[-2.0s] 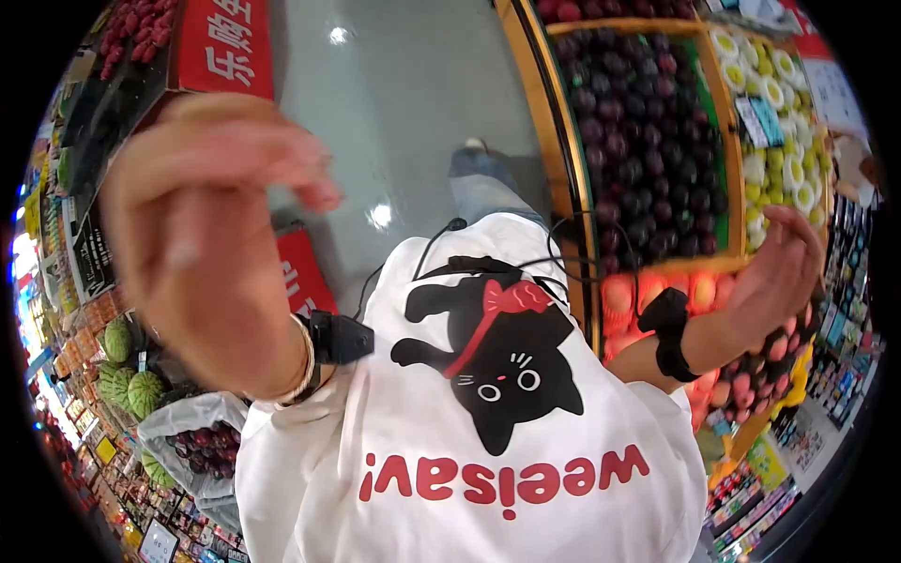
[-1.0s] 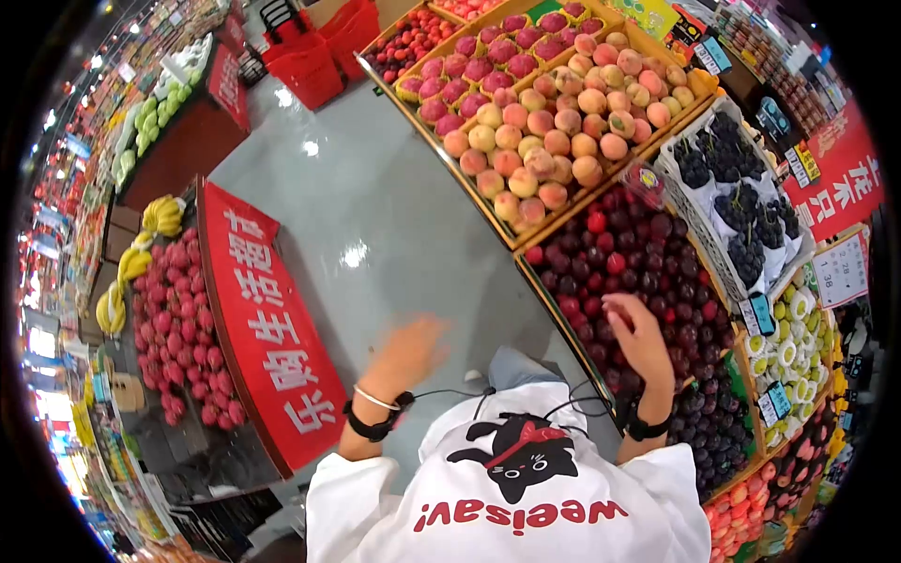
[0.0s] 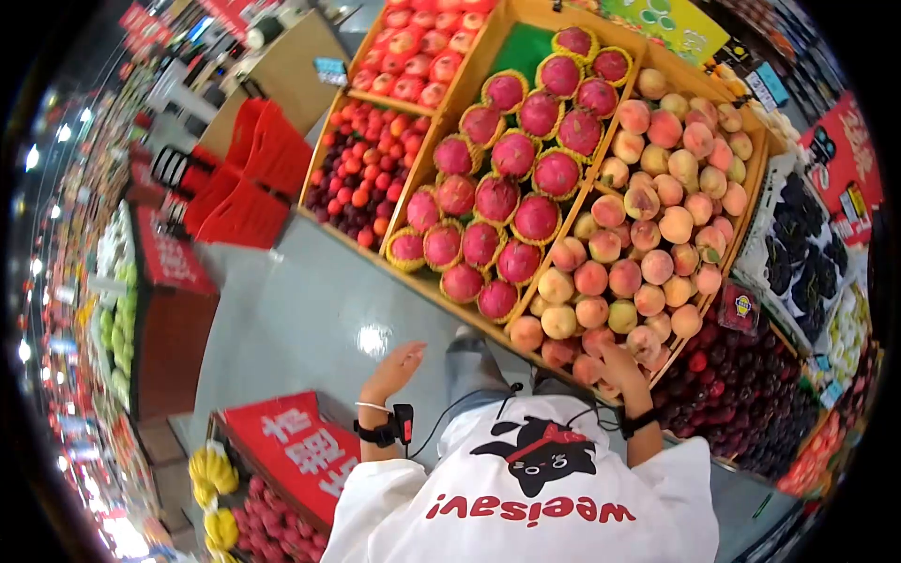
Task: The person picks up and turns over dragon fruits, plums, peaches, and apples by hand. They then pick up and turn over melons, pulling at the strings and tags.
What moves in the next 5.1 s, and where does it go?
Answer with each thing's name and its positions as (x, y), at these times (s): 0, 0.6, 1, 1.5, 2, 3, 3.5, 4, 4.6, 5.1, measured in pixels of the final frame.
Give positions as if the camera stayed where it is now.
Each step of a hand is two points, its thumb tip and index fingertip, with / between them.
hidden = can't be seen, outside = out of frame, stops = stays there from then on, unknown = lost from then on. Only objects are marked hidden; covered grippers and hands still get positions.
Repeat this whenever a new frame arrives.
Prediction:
left hand: (424, 358)/(425, 348) (441, 283)/(438, 256) (440, 278)/(441, 272) (455, 258)/(458, 251) (442, 249)/(441, 257) (439, 258)/(435, 263) (455, 261)/(451, 264) (456, 272)/(454, 269) (473, 302)/(465, 271) (577, 326)/(568, 315)
right hand: (593, 361)/(594, 353) (538, 357)/(541, 344) (477, 298)/(474, 290) (495, 260)/(506, 264) (503, 259)/(510, 270) (502, 258)/(508, 269) (504, 251)/(508, 263) (470, 307)/(477, 314) (507, 368)/(509, 366) (641, 458)/(639, 454)

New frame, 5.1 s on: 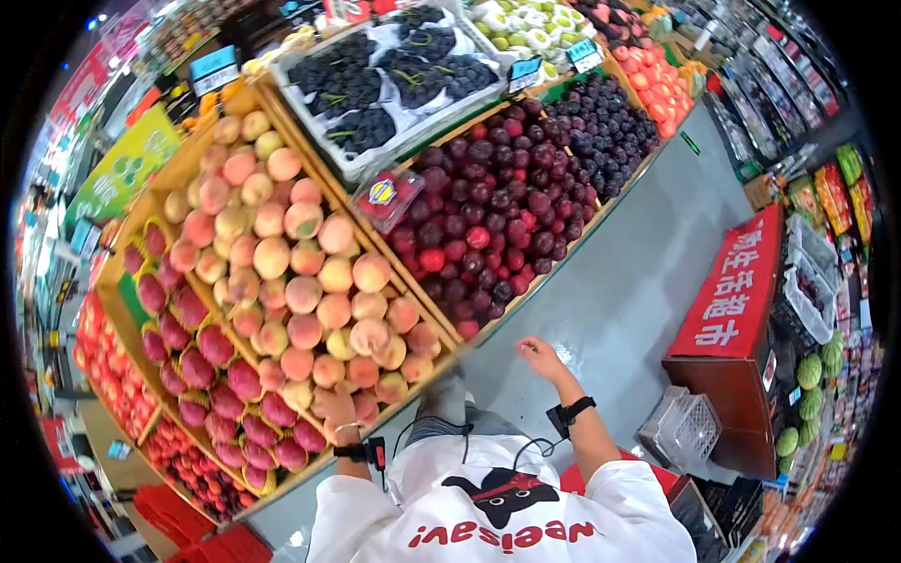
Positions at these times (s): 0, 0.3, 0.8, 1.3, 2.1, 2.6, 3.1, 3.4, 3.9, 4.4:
left hand: (337, 385)/(326, 388) (333, 391)/(318, 394) (335, 392)/(312, 391) (397, 307)/(393, 300) (482, 132)/(480, 129) (481, 132)/(480, 131) (483, 143)/(477, 134) (496, 193)/(487, 169) (480, 212)/(465, 183) (476, 216)/(452, 190)
right hand: (520, 347)/(517, 345) (532, 276)/(529, 270) (534, 151)/(545, 131) (541, 130)/(542, 119) (538, 127)/(534, 118) (538, 128)/(533, 119) (537, 124)/(534, 121) (559, 123)/(546, 127) (510, 176)/(503, 166) (497, 170)/(482, 144)

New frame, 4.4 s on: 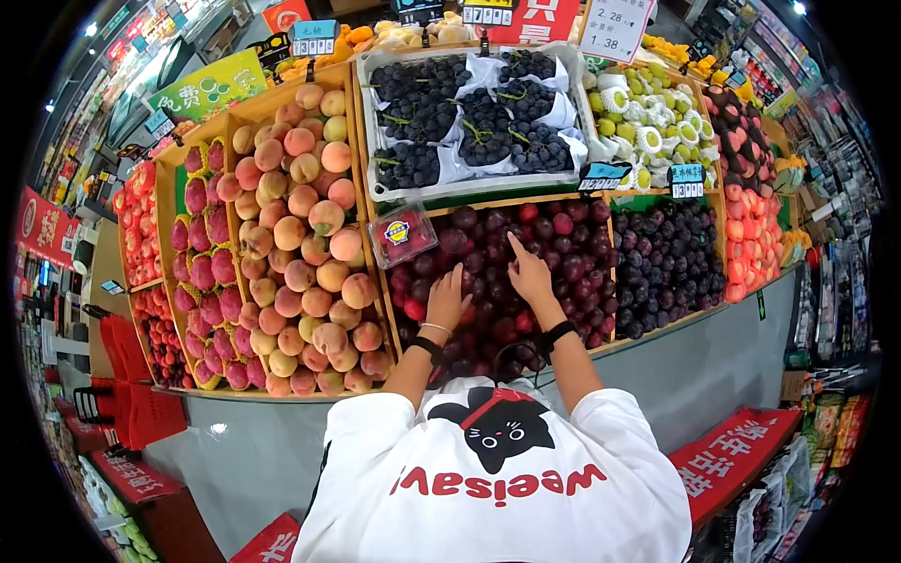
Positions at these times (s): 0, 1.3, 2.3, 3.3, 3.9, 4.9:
left hand: (470, 296)/(460, 263) (459, 301)/(459, 264) (462, 300)/(458, 261) (435, 327)/(429, 324) (451, 343)/(435, 326) (343, 344)/(310, 328)
right hand: (513, 266)/(511, 235) (511, 241)/(512, 238) (509, 282)/(510, 281) (504, 285)/(506, 284) (454, 315)/(456, 312) (348, 303)/(363, 271)

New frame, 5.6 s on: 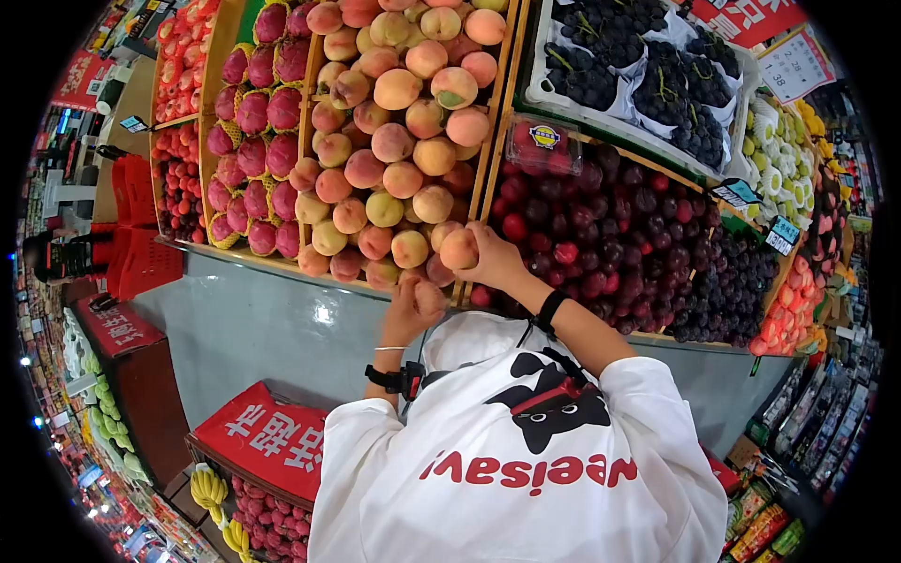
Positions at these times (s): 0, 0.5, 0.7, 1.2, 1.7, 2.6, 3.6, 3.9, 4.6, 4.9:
pale pink mottled peach: (427, 297) (438, 298) (442, 296) (409, 227) (412, 227) (385, 246) (419, 223) stops
orange-red peach: (459, 249) (459, 253) (461, 239) (463, 208) hidden hidden (448, 200) stops
pale yellow peach: (445, 235) (445, 235) (445, 235) (445, 235) (445, 235) (411, 204) (441, 153) (446, 157) (424, 216) (442, 215)
left hand: (440, 312)/(419, 279) (456, 313)/(437, 281) (456, 307)/(431, 279) (422, 243)/(401, 210) (424, 238)/(406, 209) (400, 249)/(363, 239) (427, 223)/(414, 199) (428, 228)/(409, 195) (480, 243)/(435, 169) (497, 246)/(440, 164)
right hand: (458, 271)/(470, 228) (457, 276)/(470, 234) (457, 261)/(475, 219) (474, 217)/(463, 186) (457, 204)/(444, 180) (432, 220)/(416, 191) (501, 144)/(453, 155) (509, 148)/(453, 158) (516, 185)/(437, 189) (523, 186)/(446, 189)

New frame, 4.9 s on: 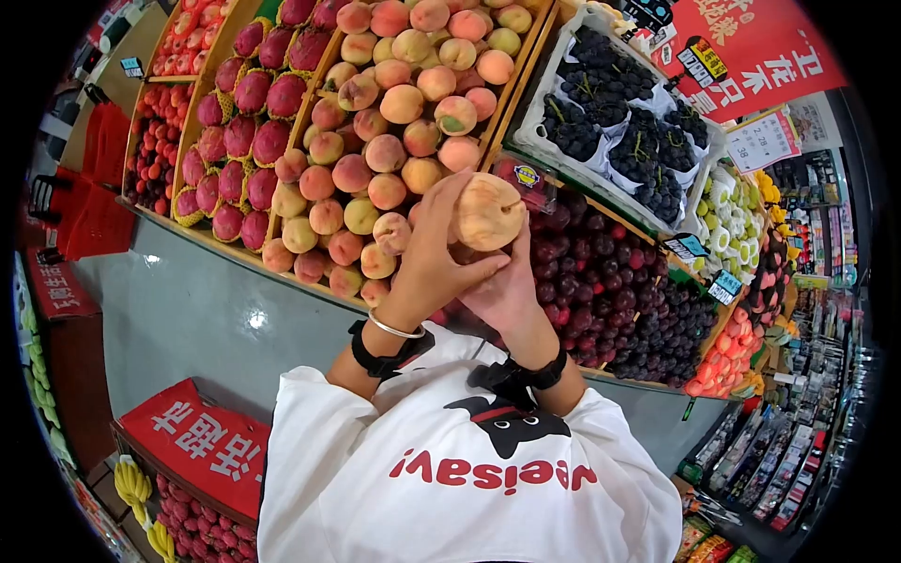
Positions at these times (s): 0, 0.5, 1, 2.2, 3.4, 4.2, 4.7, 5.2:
pale yellow peach: (489, 213) (496, 235) (547, 240) (483, 274) (418, 315) (346, 224) (301, 260) (300, 233)
left hand: (501, 255)/(471, 175) (502, 265)/(486, 199) (430, 244)/(417, 199) (437, 226)/(494, 204) (393, 303)/(419, 258) (326, 229)/(336, 208) (298, 254)/(291, 247) (313, 228)/(283, 216)
right hand: (527, 210)/(460, 200) (488, 281)/(516, 202) (577, 259)/(512, 210) (478, 319)/(505, 237) (583, 321)/(604, 278) (578, 310)/(587, 293) (560, 296)/(578, 288) (565, 291)/(579, 290)

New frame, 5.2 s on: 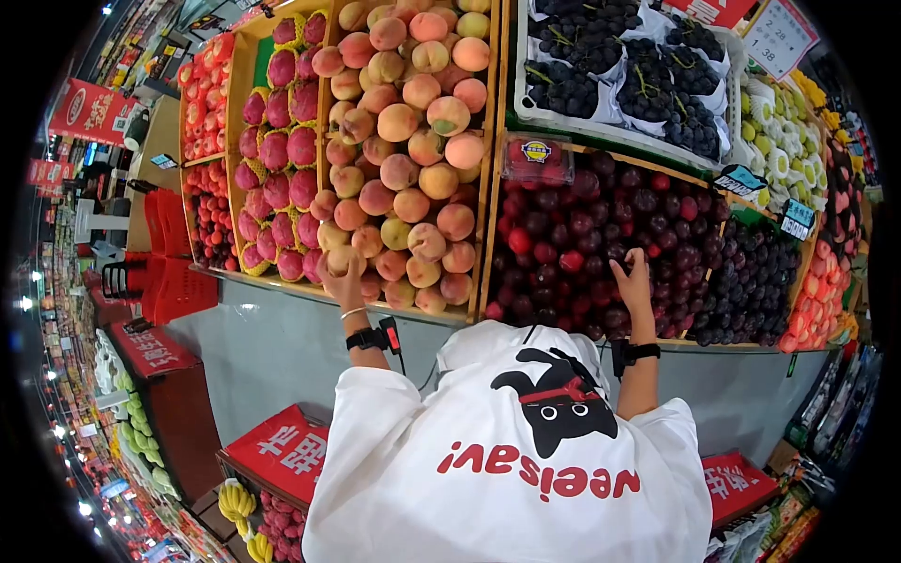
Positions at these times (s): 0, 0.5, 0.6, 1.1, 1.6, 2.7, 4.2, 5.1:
pale yellow peach: (343, 262) (358, 166) stops
left hand: (352, 256)/(324, 251) (377, 174)/(344, 152) (379, 178)/(346, 156) (413, 224)/(397, 202) (540, 302)/(561, 278) (528, 300)/(540, 270) (521, 315)/(539, 275) (535, 315)/(546, 272)
right hand: (613, 262)/(628, 258) (618, 263)/(631, 261) (618, 263)/(631, 261) (615, 263)/(629, 262) (629, 264)/(646, 259) (627, 288)/(643, 256) (625, 282)/(645, 246) (630, 288)/(640, 252)

